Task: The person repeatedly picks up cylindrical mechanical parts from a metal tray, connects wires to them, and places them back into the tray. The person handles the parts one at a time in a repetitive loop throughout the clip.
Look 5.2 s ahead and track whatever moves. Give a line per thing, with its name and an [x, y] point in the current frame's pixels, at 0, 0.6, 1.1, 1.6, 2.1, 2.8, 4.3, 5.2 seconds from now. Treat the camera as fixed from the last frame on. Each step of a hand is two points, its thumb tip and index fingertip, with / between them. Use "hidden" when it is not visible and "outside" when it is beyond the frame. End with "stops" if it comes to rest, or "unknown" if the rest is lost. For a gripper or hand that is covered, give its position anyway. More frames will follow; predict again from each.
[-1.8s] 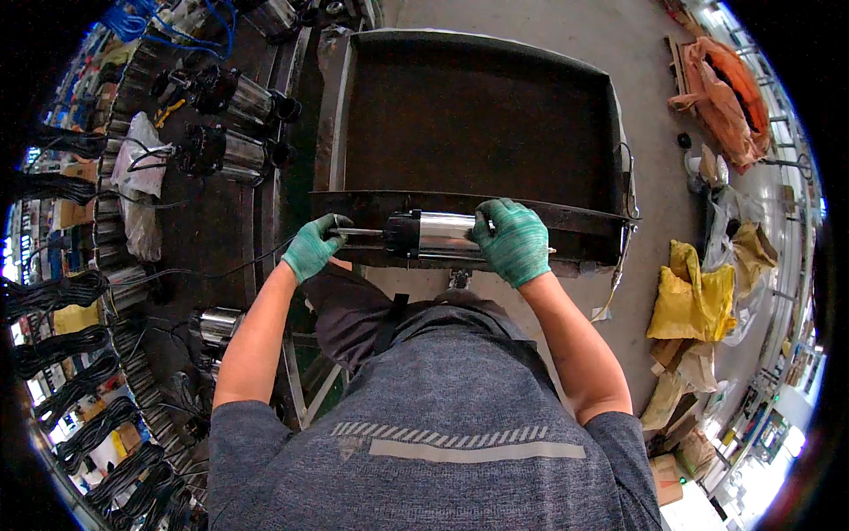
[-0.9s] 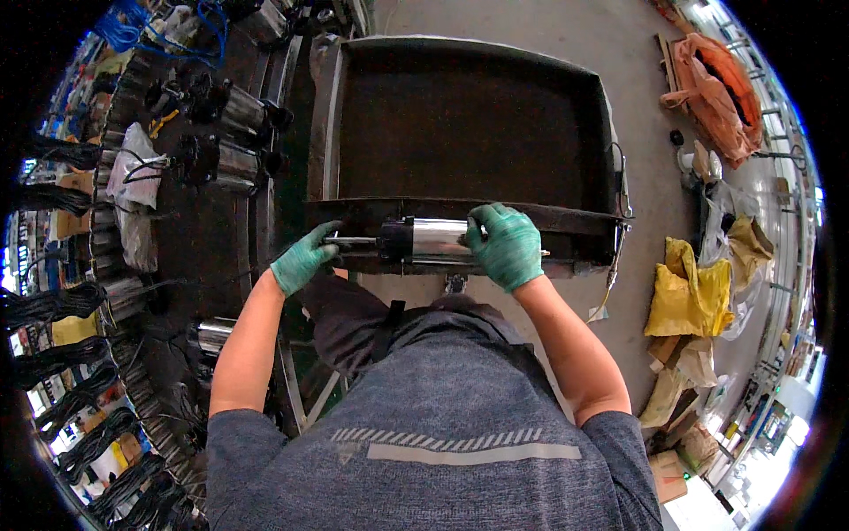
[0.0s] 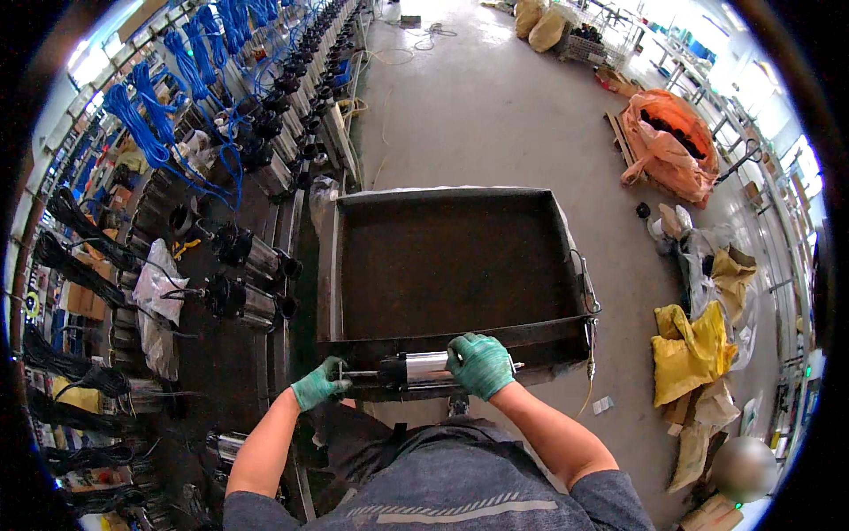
metal air nozzle with yellow hose: [590, 348] [590, 348] [590, 348] [590, 348] [590, 348] [590, 348] [595, 344] [412, 404]
left hand: [349, 385]/[347, 373] [345, 380]/[337, 372] [336, 371]/[332, 362] [335, 366]/[338, 366] [342, 385]/[344, 371] [336, 386]/[332, 372] [317, 378]/[308, 359] [379, 354]/[389, 353]
right hand: [453, 353]/[458, 352] [449, 352]/[455, 350] [443, 354]/[449, 350] [439, 355]/[447, 350] [444, 364]/[449, 357] [457, 364]/[452, 357] [599, 353]/[604, 353] [424, 420]/[416, 396]

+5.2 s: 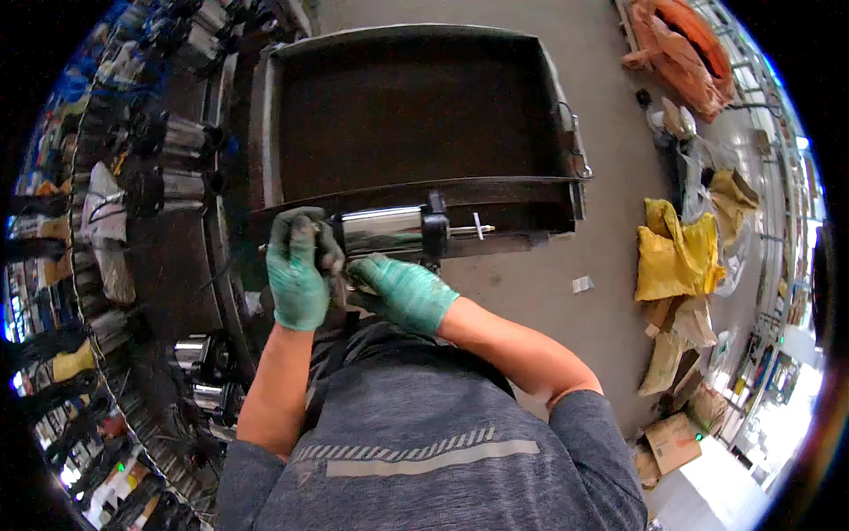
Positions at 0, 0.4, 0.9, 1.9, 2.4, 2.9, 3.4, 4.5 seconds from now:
steel and black cylindrical pump with cable: [382, 232] [371, 233] [367, 228] [348, 223] [419, 222] [419, 222] [346, 231] [396, 137]
metal air nozzle with yellow hose: [337, 281] [260, 301] [265, 289] [255, 285] [479, 194] [578, 211] [587, 209] [587, 209]
metal rod clamp with air valve: [264, 248] [264, 248] [264, 248] [264, 248] [264, 248] [264, 248] [283, 244] [337, 147]
left hand: [298, 218]/[314, 215] [240, 237]/[248, 248] [260, 231]/[268, 244] [234, 230]/[240, 229] [426, 167]/[426, 143] [226, 228]/[225, 217] [255, 260]/[251, 243] [298, 175]/[291, 185]
right hand: [369, 296]/[357, 266] [403, 234]/[410, 224] [416, 219]/[416, 215] [408, 227]/[412, 218] [486, 250]/[492, 228] [576, 237]/[585, 234] [437, 239]/[435, 214] [451, 127]/[455, 114]

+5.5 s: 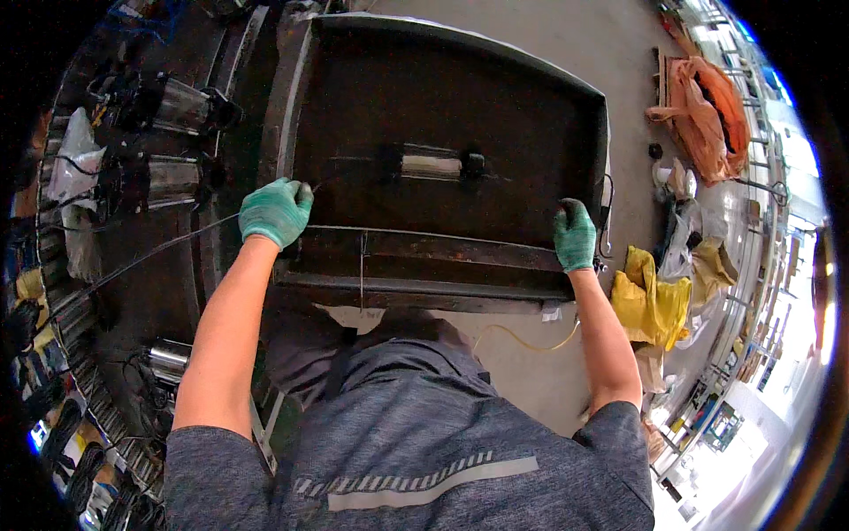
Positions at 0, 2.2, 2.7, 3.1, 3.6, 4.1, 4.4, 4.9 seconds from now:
right hand: [558, 208]/[560, 201] [548, 207]/[551, 211] [547, 208]/[552, 210] [548, 208]/[550, 213] [547, 207]/[550, 213] [547, 207]/[550, 213] [547, 205]/[549, 212] [544, 203]/[542, 209]

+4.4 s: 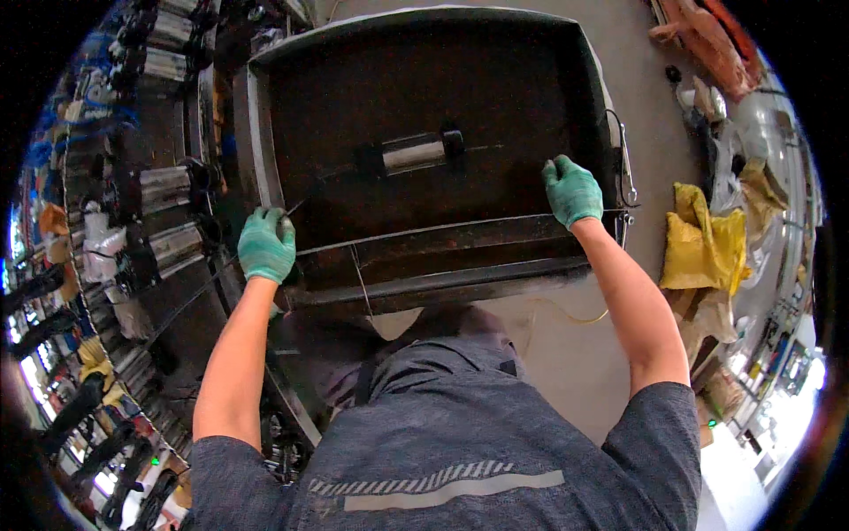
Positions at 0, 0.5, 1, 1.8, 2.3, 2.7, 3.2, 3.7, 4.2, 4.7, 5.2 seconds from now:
steel and black cylindrical pump with cable: [411, 154] [426, 152] [429, 157] [424, 172] [429, 174] [428, 177] [429, 169] [371, 240] [407, 276] [411, 276] [403, 266]
metal rod clamp with air valve: [333, 174] hidden hidden hidden hidden hidden hidden [247, 268] [308, 320] [310, 290] [319, 282]
metal rod clamp with crossbar: [483, 147] [490, 145] [481, 155] [470, 181] [474, 184] [474, 186] [488, 190] [458, 244] [496, 270] [511, 278] [529, 290]
left hand: [285, 220]/[281, 215] [426, 143]/[416, 137] [433, 142]/[420, 140] [409, 175]/[394, 178] [413, 176]/[396, 181] [413, 176]/[398, 180] [397, 177]/[375, 185] [432, 271]/[393, 276] [496, 307]/[469, 291] [277, 277]/[273, 271] [299, 267]/[306, 276]
right hand: [549, 162]/[556, 169] [543, 161]/[546, 168] [539, 163]/[541, 166] [537, 160]/[541, 165] [538, 160]/[540, 165] [538, 160]/[540, 165] [541, 166]/[546, 147] [483, 250]/[476, 235] [503, 277]/[501, 259] [472, 276]/[476, 238] [434, 269]/[438, 252]

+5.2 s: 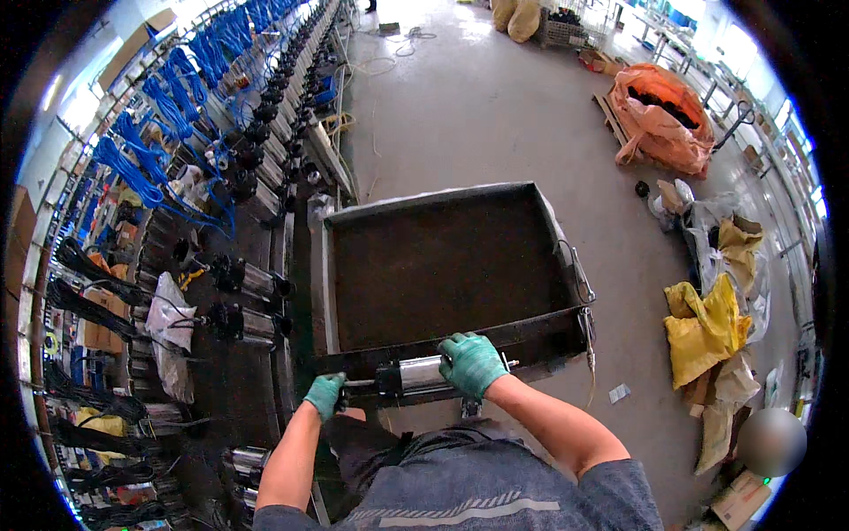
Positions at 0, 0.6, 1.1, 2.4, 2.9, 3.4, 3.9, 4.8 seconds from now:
metal rod clamp with air valve: [358, 384] [359, 386] [360, 388] [361, 386] [360, 386] [350, 380] [338, 369] [340, 374]
left hand: [343, 373]/[347, 381] [346, 382]/[348, 382] [348, 376]/[350, 379] [345, 373]/[352, 384] [344, 377]/[350, 381] [333, 375]/[341, 375] [306, 367]/[310, 363] [402, 400]/[388, 369]
right hand: [444, 362]/[447, 352] [443, 360]/[446, 352] [444, 359]/[448, 352] [445, 358]/[447, 353] [445, 357]/[447, 353] [450, 359]/[452, 354] [450, 356]/[451, 349] [506, 371]/[506, 367]

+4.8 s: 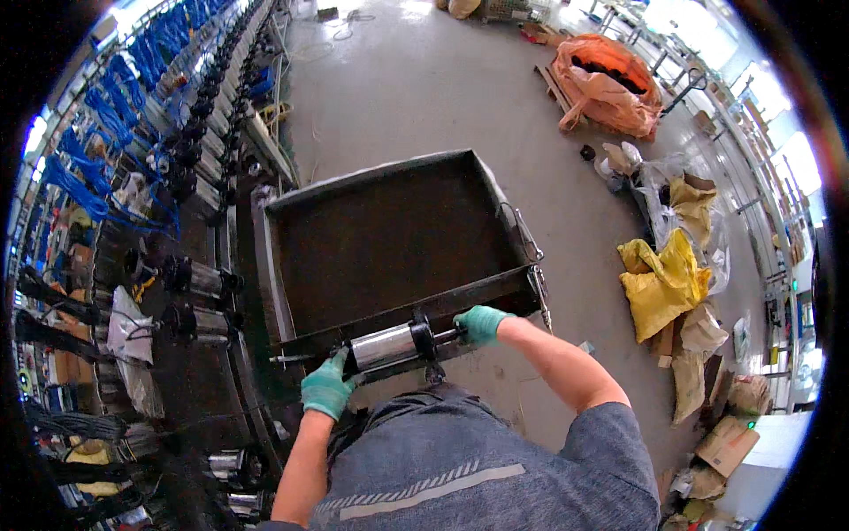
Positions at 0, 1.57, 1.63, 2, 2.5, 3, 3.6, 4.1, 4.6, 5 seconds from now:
steel and black cylindrical pump with cable: [383, 349] [378, 347] [378, 347] [375, 345] [381, 345] [459, 322] [452, 313] [385, 354] [440, 322] [445, 321]
metal rod clamp with crossbar: [451, 333] [443, 332] [444, 332] [442, 329] [495, 291] hidden hidden hidden hidden hidden
left hand: [359, 379]/[342, 350] [356, 377]/[338, 348] [356, 377]/[338, 348] [355, 376]/[338, 346] [300, 371]/[295, 350] [350, 363]/[343, 340] [363, 358]/[365, 339] [269, 379]/[269, 370] [315, 356]/[315, 341] [328, 340]/[326, 327]
right hand: [461, 337]/[460, 333] [447, 327]/[440, 316] [449, 326]/[441, 316] [448, 332]/[435, 319] [497, 313]/[502, 304] [537, 300]/[546, 292] [482, 301]/[487, 293] [426, 333]/[435, 313] [471, 309]/[473, 300] [475, 316]/[475, 296]

